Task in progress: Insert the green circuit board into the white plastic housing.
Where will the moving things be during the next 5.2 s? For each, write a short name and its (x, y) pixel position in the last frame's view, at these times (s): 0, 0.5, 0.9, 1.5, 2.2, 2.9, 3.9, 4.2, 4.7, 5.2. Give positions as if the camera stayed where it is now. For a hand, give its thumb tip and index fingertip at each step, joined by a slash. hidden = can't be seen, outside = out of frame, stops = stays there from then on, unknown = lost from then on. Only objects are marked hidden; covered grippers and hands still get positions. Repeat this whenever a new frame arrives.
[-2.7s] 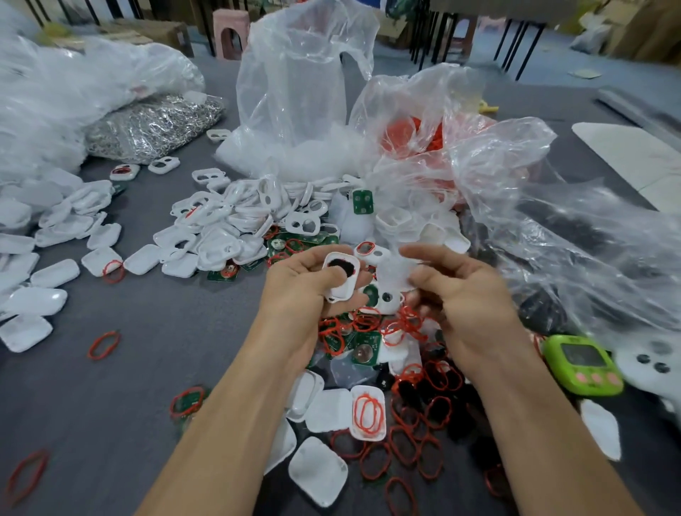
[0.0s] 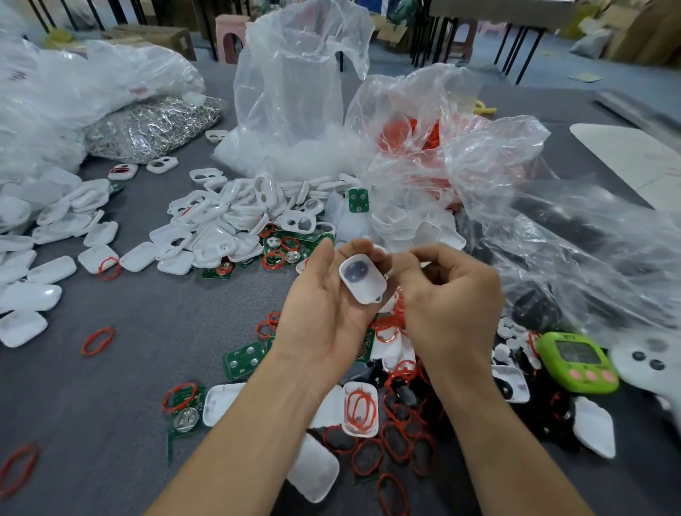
white plastic housing with dark window: (362, 279) (357, 278) (366, 273) (367, 275) (348, 257) (249, 218) (285, 234) (344, 257) (365, 271) (372, 278)
translucent white insert pad: (362, 278) (357, 276) (366, 271) (367, 272) (348, 256) (249, 217) (285, 233) (344, 256) (365, 270) (372, 277)
green circuit board with coin battery: hidden hidden hidden hidden hidden hidden (358, 232) (387, 271) (408, 279) (416, 269)
left hand: (354, 260)/(371, 247) (364, 293)/(376, 245) (369, 282)/(385, 249) (371, 272)/(388, 257) (340, 247)/(367, 230) (238, 213)/(263, 191) (277, 226)/(295, 208) (336, 251)/(350, 231) (362, 267)/(376, 242) (365, 268)/(392, 247)
right hand: (396, 249)/(395, 261) (369, 276)/(368, 282) (375, 267)/(372, 276) (376, 274)/(375, 291) (400, 242)/(395, 282) (309, 265)/(314, 268) (368, 232)/(353, 207) (391, 282)/(387, 260) (409, 289)/(397, 254) (423, 253)/(425, 257)

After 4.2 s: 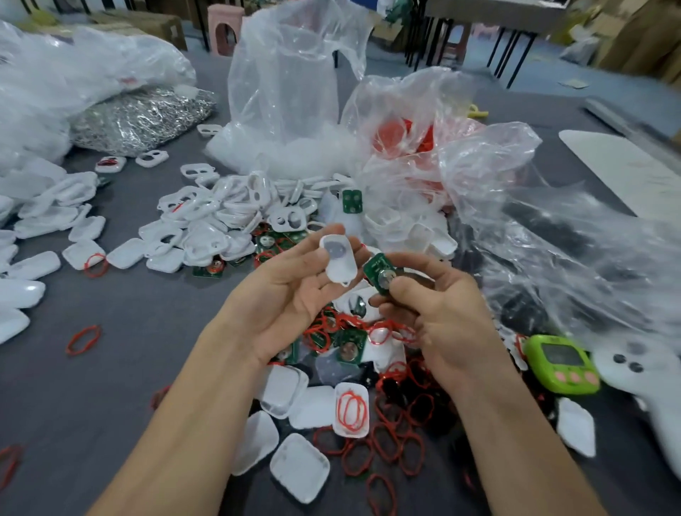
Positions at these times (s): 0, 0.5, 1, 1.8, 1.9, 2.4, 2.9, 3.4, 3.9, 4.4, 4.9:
white plastic housing with dark window: (338, 259) (360, 273) (366, 280) (373, 297) (373, 297) (374, 298) (373, 297) (371, 284) stops
translucent white insert pad: (338, 257) (360, 272) (366, 279) hidden hidden hidden hidden hidden hidden hidden hidden
green circuit board with coin battery: (381, 273) (401, 281) (410, 272) (378, 295) (380, 294) (378, 296) (375, 294) (372, 281) stops
left hand: (330, 253)/(345, 233) (357, 269)/(371, 244) (360, 271)/(387, 250) (367, 285)/(391, 270) (367, 287)/(392, 273) (367, 288)/(394, 275) (371, 285)/(393, 274) (363, 271)/(393, 256) (372, 303)/(399, 260) (371, 303)/(398, 264) (375, 295)/(395, 262)
right hand: (384, 284)/(381, 263) (402, 291)/(391, 256) (417, 257)/(419, 261) (386, 275)/(384, 279) (389, 274)/(386, 275) (383, 277)/(383, 270) (380, 275)/(384, 265) (396, 263)/(394, 252) (375, 282)/(373, 256) (371, 283)/(374, 265) (371, 282)/(370, 263)

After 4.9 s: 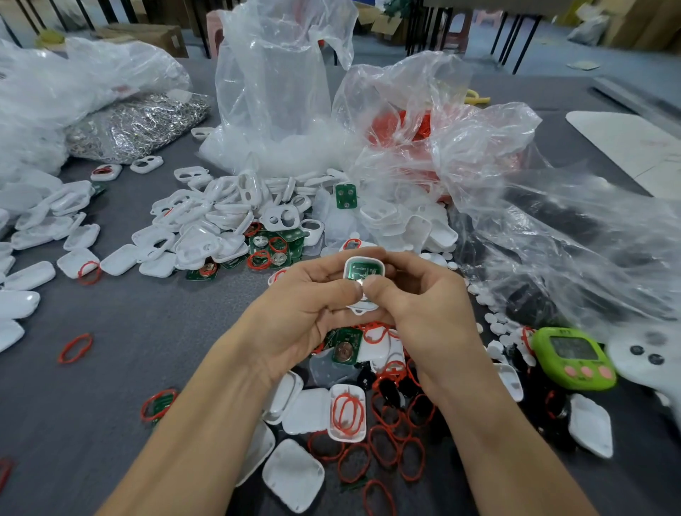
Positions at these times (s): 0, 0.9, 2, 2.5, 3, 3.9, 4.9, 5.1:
white plastic housing with dark window: (363, 284) (360, 285) (364, 292) (360, 289) (360, 286) (316, 267) (335, 281) (332, 279)
green circuit board with coin battery: (364, 277) (361, 278) (364, 289) (361, 283) (361, 281) (316, 264) (335, 279) (332, 277)
white plastic back cover: hidden hidden hidden hidden hidden hidden (392, 269) (414, 272)
left hand: (368, 291)/(387, 256) (367, 282)/(385, 257) (366, 289)/(391, 269) (364, 288)/(388, 263) (365, 285)/(384, 263) (315, 257)/(331, 241) (336, 272)/(354, 258) (333, 270)/(351, 257)
right hand: (362, 278)/(360, 258) (364, 294)/(359, 258) (372, 277)/(363, 261) (363, 292)/(359, 261) (366, 289)/(365, 258) (371, 284)/(362, 278) (394, 275)/(389, 250) (403, 285)/(417, 268)

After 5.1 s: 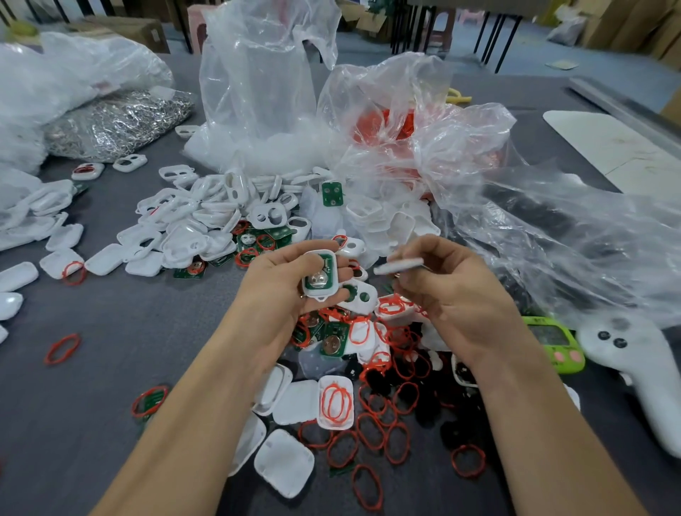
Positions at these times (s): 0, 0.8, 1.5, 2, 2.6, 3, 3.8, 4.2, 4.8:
white plastic housing with dark window: (319, 275) (309, 268) (308, 268) (310, 271) (316, 273) (316, 273) (329, 277) (331, 268) (344, 281)
green circuit board with coin battery: (319, 272) (309, 265) (308, 266) (310, 269) (316, 271) (316, 271) (329, 275) (331, 266) (344, 279)
white plastic back cover: (398, 266) (386, 285) (395, 301) (388, 277) (388, 277) (388, 277) hidden hidden hidden
white plastic back cover: hidden hidden hidden hidden (374, 335) (376, 329) (380, 265) (387, 266) (378, 266)
left hand: (321, 265)/(338, 252) (309, 259)/(324, 246) (307, 260)/(323, 246) (310, 262)/(327, 248) (320, 263)/(341, 252) (319, 265)/(337, 253) (329, 269)/(353, 255) (327, 311)/(347, 246) (345, 323)/(359, 261)
right hand: (388, 278)/(400, 262) (392, 280)/(390, 271) (400, 294)/(406, 295) (354, 353)/(350, 329) (400, 289)/(388, 285) (357, 363)/(351, 323) (390, 273)/(386, 238) (379, 275)/(380, 253) (381, 268)/(362, 244)

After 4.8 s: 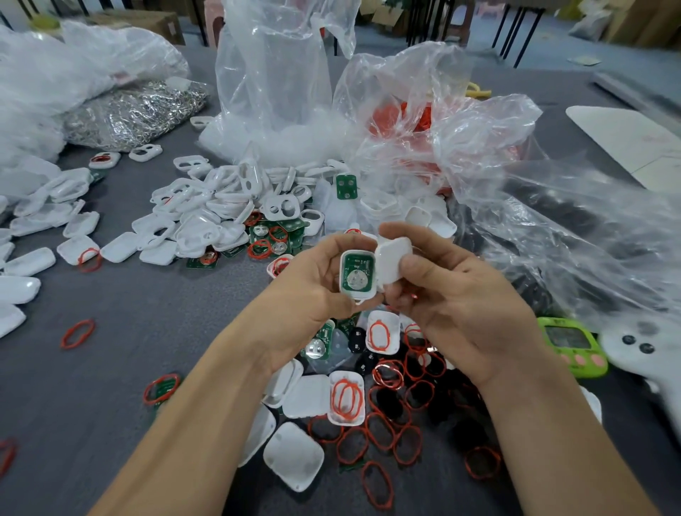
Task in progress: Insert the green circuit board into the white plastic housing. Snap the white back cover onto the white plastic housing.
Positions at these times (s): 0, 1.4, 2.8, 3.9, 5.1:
white plastic housing with dark window: (358, 276) (369, 269) (379, 277) (379, 276) (383, 266)
white plastic back cover: (393, 261) (399, 266) (380, 277) (379, 277) (382, 265)
left hand: (357, 317)/(373, 255) (375, 299)/(379, 251) (380, 299)/(384, 259) (371, 264)/(380, 245) (384, 271)/(383, 246)
right hand: (397, 262)/(378, 236) (388, 256)/(397, 242) (376, 257)/(375, 261) (386, 257)/(376, 247) (390, 271)/(387, 247)

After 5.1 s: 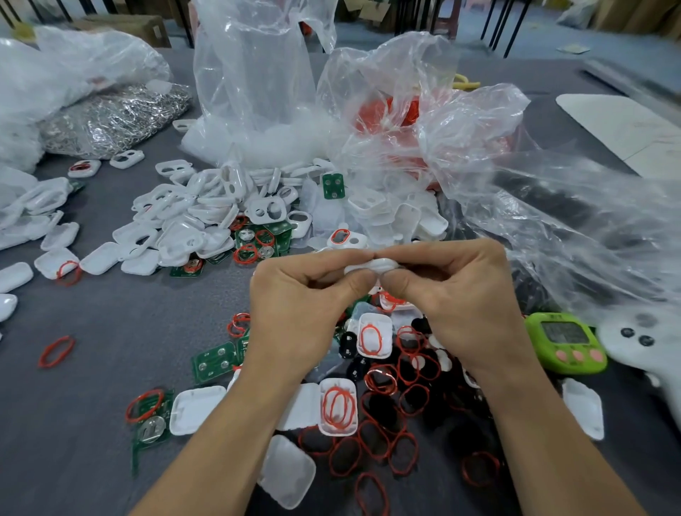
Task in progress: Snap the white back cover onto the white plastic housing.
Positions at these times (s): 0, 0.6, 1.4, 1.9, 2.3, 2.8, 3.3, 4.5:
white plastic housing with dark window: (371, 268) (375, 262) (361, 269) (363, 254) (369, 278) (372, 275) (364, 271) (366, 265)
white plastic back cover: (371, 266) (375, 260) (361, 267) (365, 258) (369, 280) (372, 277) (364, 273) (366, 267)
left hand: (373, 273)/(370, 247) (373, 273)/(371, 244) (377, 275)/(375, 251) (367, 261)/(362, 242) (362, 276)/(369, 242) (367, 270)/(378, 251) (362, 267)/(368, 258) (370, 266)/(384, 260)
right hand: (378, 272)/(374, 248) (381, 270)/(384, 246) (379, 263)/(367, 257) (373, 259)/(374, 253) (371, 277)/(360, 274) (369, 270)/(358, 268) (361, 289)/(349, 269) (375, 272)/(360, 267)

